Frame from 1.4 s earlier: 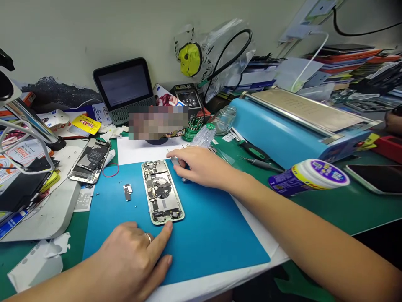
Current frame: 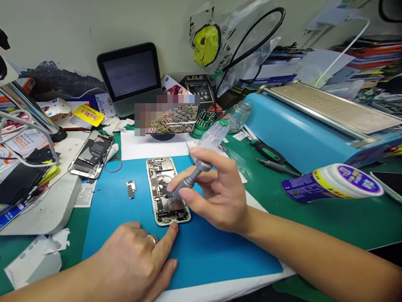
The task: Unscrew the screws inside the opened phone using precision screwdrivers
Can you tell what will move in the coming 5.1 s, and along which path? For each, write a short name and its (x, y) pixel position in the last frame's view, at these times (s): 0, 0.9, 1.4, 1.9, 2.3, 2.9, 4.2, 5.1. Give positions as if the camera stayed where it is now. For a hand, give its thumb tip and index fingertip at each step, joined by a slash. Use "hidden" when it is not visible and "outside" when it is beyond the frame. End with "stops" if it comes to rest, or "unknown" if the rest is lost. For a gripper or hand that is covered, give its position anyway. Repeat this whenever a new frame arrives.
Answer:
silver precision screwdriver: (188, 181) (162, 207) (164, 205) (178, 207) (171, 207) (169, 215) (170, 207) (168, 210)
left hand: (174, 259)/(180, 227) (178, 260)/(177, 237) (178, 260)/(178, 228) (178, 261)/(178, 232) (177, 259)/(177, 237) (176, 258)/(173, 250) (177, 260)/(178, 239) (178, 261)/(173, 246)
right hand: (183, 192)/(190, 153) (163, 216)/(151, 200) (164, 214)/(152, 194) (173, 216)/(166, 193) (168, 214)/(160, 201) (169, 220)/(157, 215) (174, 213)/(163, 194) (168, 218)/(157, 204)

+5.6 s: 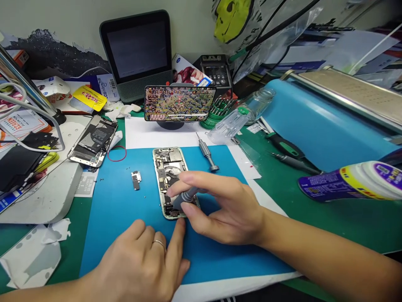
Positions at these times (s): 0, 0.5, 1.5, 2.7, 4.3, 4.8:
silver precision screwdriver: (185, 197) (178, 197) (172, 190) (212, 146) (197, 163) (197, 163)
left hand: (186, 257)/(181, 229) (192, 267)/(183, 231) (192, 264)/(185, 227) (193, 265)/(188, 225) unknown
right hand: (186, 203)/(177, 178) (178, 207)/(177, 182) (171, 198)/(169, 173) (204, 153)/(199, 136) unknown

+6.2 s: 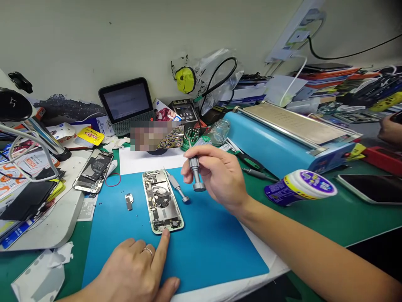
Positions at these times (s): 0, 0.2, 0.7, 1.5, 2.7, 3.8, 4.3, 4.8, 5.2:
dark gray precision screwdriver: (195, 169) (190, 179) (176, 190) (157, 207) (176, 186) (179, 190) stops
left hand: (178, 274)/(172, 231) (175, 275)/(170, 232) (177, 275)/(169, 234) (176, 282)/(170, 236) (151, 215)/(153, 208) (151, 216)/(156, 217) (152, 217)/(156, 221) stops
right hand: (194, 158)/(182, 158) (183, 178)/(186, 163) (173, 201)/(183, 163) (152, 216)/(156, 209) (173, 185)/(186, 173) (170, 198)/(184, 184) (170, 201)/(185, 186) stops

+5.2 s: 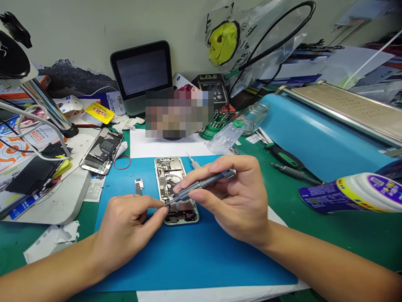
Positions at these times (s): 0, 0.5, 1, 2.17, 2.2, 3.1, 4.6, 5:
dark gray precision screwdriver: (203, 184) (204, 184) (204, 184) (202, 186) (202, 186) (193, 199) (187, 203) (185, 204)
left hand: (164, 207)/(167, 211) (165, 206)/(167, 211) (164, 207)/(169, 209) (165, 208)/(168, 211) (165, 208)/(168, 211) (185, 251)/(179, 219) (184, 251)/(176, 228) (184, 250)/(178, 223)
right hand: (189, 195)/(213, 175) (193, 194)/(216, 175) (193, 193)/(214, 175) (192, 198)/(214, 176) (193, 198)/(214, 176) (187, 203)/(182, 196) (187, 214)/(174, 196) (194, 207)/(174, 200)

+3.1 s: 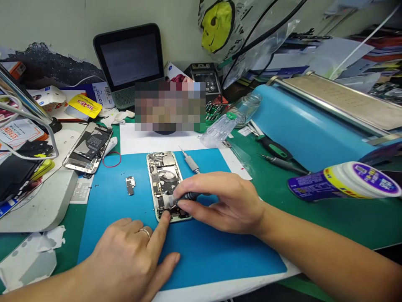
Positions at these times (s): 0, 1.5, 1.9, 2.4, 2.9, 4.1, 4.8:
dark gray precision screwdriver: (187, 198) (179, 203) (177, 205) (183, 202) (177, 209) hidden (206, 142)
left hand: (179, 252)/(172, 217) (178, 253)/(170, 228) (178, 251)/(171, 222) (178, 250)/(172, 222) (177, 252)/(169, 229) (173, 248)/(166, 240) (177, 249)/(174, 214)
right hand: (180, 202)/(175, 195) (180, 215)/(165, 197) (188, 207)/(165, 201) (182, 212)/(169, 195) (181, 214)/(166, 204) (178, 213)/(160, 209) (199, 144)/(197, 142)

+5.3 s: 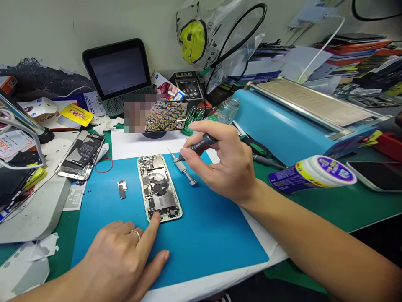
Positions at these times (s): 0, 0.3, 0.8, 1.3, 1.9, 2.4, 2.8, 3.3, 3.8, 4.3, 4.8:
dark gray precision screwdriver: (197, 148) (180, 183) (162, 204) (175, 180) (173, 183) (170, 183) (168, 183) (169, 180) (158, 189) (157, 190) (148, 204)
left hand: (166, 251)/(164, 217) (167, 251)/(162, 217) (159, 244)/(160, 226) (147, 208)/(150, 198) (146, 207)/(149, 209) (146, 207)/(148, 212) (149, 209)/(149, 206) (164, 250)/(166, 223) (161, 241)/(159, 219) (162, 242)/(160, 220) (162, 240)/(154, 236)
right hand: (186, 149)/(186, 129) (173, 190)/(173, 173) (158, 212)/(154, 204) (168, 181)/(175, 165) (167, 187)/(172, 170) (163, 192)/(165, 165) (163, 193)/(164, 163) (165, 188)/(168, 159) (156, 200)/(151, 176) (155, 201)/(148, 176) (156, 210)/(133, 193)

